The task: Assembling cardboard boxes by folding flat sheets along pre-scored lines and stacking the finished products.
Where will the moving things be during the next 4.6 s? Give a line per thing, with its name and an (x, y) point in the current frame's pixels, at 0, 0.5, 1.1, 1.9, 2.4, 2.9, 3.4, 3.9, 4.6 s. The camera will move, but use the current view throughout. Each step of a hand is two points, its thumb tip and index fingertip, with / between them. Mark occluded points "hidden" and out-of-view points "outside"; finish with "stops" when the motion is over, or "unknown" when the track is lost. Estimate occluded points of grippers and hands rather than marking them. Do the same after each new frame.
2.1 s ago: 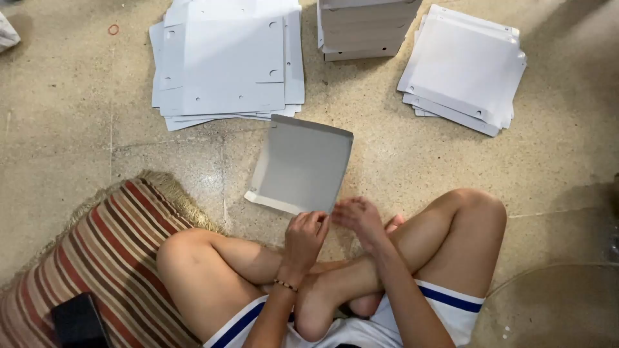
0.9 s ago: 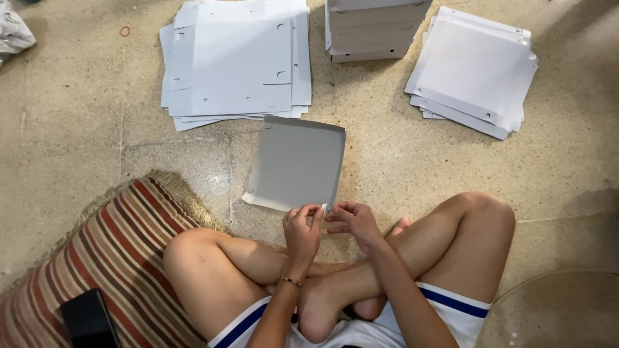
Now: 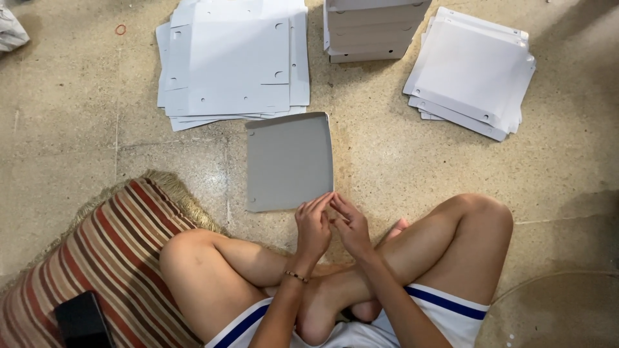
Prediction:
shallow cardboard box lid: (289, 162) (313, 158) (319, 159) (322, 157) (324, 157) (332, 158) (333, 152) (321, 168) (302, 201)
left hand: (324, 212)/(335, 193) (282, 211)/(303, 185) (311, 211)/(313, 208) (331, 210)/(331, 210) (337, 209)/(336, 208) (353, 211)/(352, 208) (357, 208)/(352, 196) (337, 207)/(338, 203) (356, 221)/(353, 214)
right hand: (337, 221)/(335, 194) (372, 170)/(376, 162) (378, 156)/(388, 153) (345, 213)/(344, 220) (350, 212)/(350, 220) (360, 206)/(357, 213) (358, 205)/(361, 203) (352, 213)/(351, 208) (362, 216)/(357, 209)

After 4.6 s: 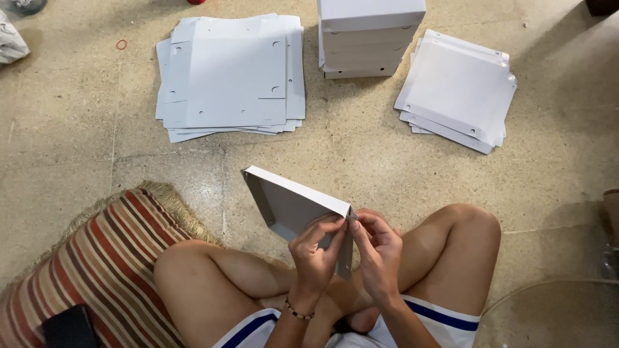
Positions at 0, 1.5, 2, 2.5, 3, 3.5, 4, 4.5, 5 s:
shallow cardboard box lid: (295, 211) (320, 188) (318, 179) (317, 185) (316, 182) (307, 184) (302, 183) (298, 186) (288, 180)
left hand: (347, 229)/(344, 223) (316, 239)/(313, 222) (332, 231)/(329, 230) (328, 236)/(330, 237) (327, 233)/(324, 226) (335, 234)/(331, 228) (328, 241)/(329, 221) (329, 247)/(328, 226) (267, 178)/(263, 172)
right hand: (352, 225)/(348, 218) (366, 193)/(380, 183) (357, 212)/(354, 205) (338, 229)/(340, 236) (336, 230)/(335, 234) (334, 229)/(334, 233) (334, 235)/(326, 230) (328, 239)/(322, 232) (343, 214)/(345, 205)

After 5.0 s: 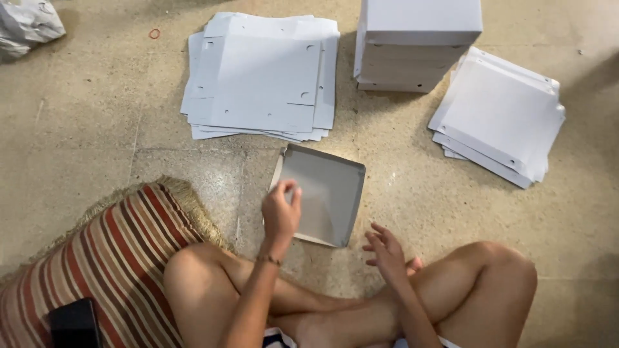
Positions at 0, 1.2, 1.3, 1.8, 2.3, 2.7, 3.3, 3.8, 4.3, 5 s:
shallow cardboard box lid: (319, 195) (312, 211) (312, 212) (317, 217) (378, 196) (492, 172) (491, 156) stops
cardboard box base blank: (259, 73) (259, 73) (259, 73) (259, 73) (259, 73) (259, 73) (261, 73) (260, 66) (208, 128) (418, 165)
flat white cardboard blank: hidden hidden hidden hidden hidden hidden hidden hidden (301, 85) (286, 81)
left hand: (299, 191)/(295, 185) (278, 167)/(280, 155) (279, 167)/(282, 156) (285, 170)/(287, 157) (307, 174)/(304, 159) (252, 150)/(242, 145) (206, 106)/(174, 106) (186, 105)/(176, 102) (302, 157)/(311, 153) (319, 162)/(319, 170)
right hand: (371, 236)/(373, 226) (358, 222)/(361, 215) (356, 226)/(360, 216) (354, 229)/(358, 218) (425, 189)/(427, 182) (535, 167)/(558, 157) (296, 113)/(320, 107) (288, 83)/(297, 82) (158, 168)/(157, 173) (535, 146)/(527, 135)

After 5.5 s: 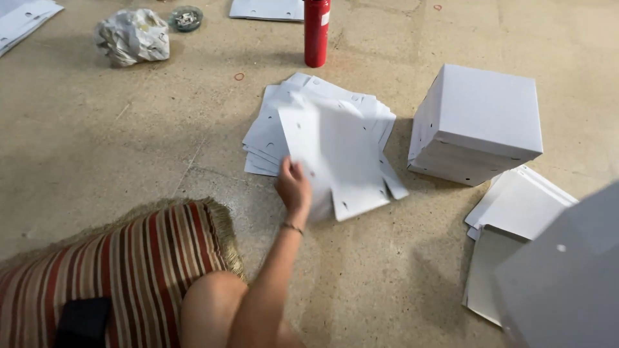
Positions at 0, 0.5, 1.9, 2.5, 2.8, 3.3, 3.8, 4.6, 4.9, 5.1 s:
cardboard box base blank: (464, 309) (443, 315) (392, 271) (400, 265) (397, 266) (395, 245) (413, 242) (402, 256) stops
flat white cardboard blank: (339, 155) (314, 137) stops
left hand: (300, 163)/(292, 158) (285, 142)/(266, 140) (321, 299)/(340, 294) (360, 321)/(357, 317) outside/(376, 340) (433, 299)/(427, 293) (460, 290)/(462, 290) (457, 319)/(470, 319) (460, 329)/(471, 328) (465, 330)/(477, 326)

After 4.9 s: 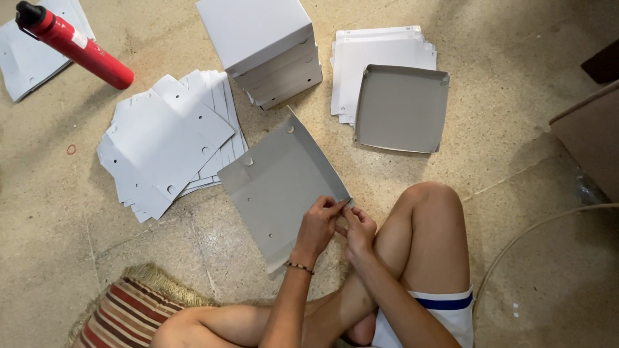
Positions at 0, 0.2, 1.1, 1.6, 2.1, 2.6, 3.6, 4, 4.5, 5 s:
cardboard box base blank: (283, 189) (279, 191) (269, 211) (268, 212) (262, 209) (267, 198) stops
left hand: (338, 212)/(346, 204) (337, 211)/(346, 200) (294, 287)/(293, 277) (291, 285)/(291, 282) (279, 269)/(277, 268) (297, 238)/(296, 236) (300, 240)/(301, 240) (303, 241)/(301, 237) (308, 241)/(306, 236) (308, 238)/(304, 235)
right hand: (341, 207)/(343, 208) (347, 207)/(345, 204) (306, 247)/(322, 228) (306, 238)/(319, 227) (309, 241)/(313, 242) stops

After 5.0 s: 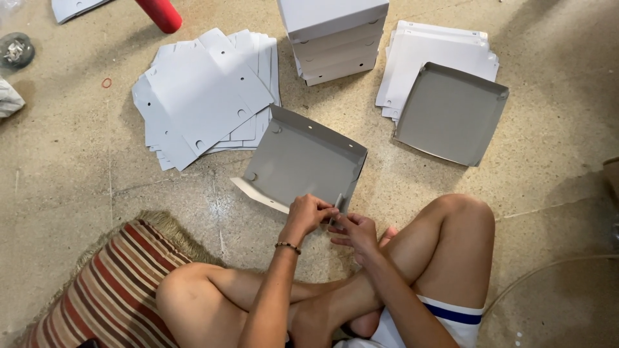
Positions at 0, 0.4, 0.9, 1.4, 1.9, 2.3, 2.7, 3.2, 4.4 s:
cardboard box base blank: (304, 167) (302, 171) (302, 168) (297, 215) (275, 212) (243, 221) (250, 229) (255, 229) (252, 225)
left hand: (338, 213)/(333, 210) (337, 211)/(336, 207) (339, 208)/(340, 208) (276, 271)/(285, 270) (236, 245)/(235, 223) (302, 255)/(305, 258) (276, 244)/(274, 256) (297, 259)/(301, 255) (296, 245)/(290, 242)
right hand: (337, 216)/(337, 219) (347, 218)/(348, 217) (336, 237)/(338, 211) (365, 206)/(367, 194) (332, 231)/(335, 218) (315, 234)/(311, 236) (318, 235)/(318, 241) (320, 238)/(322, 243) (298, 256)/(305, 245)

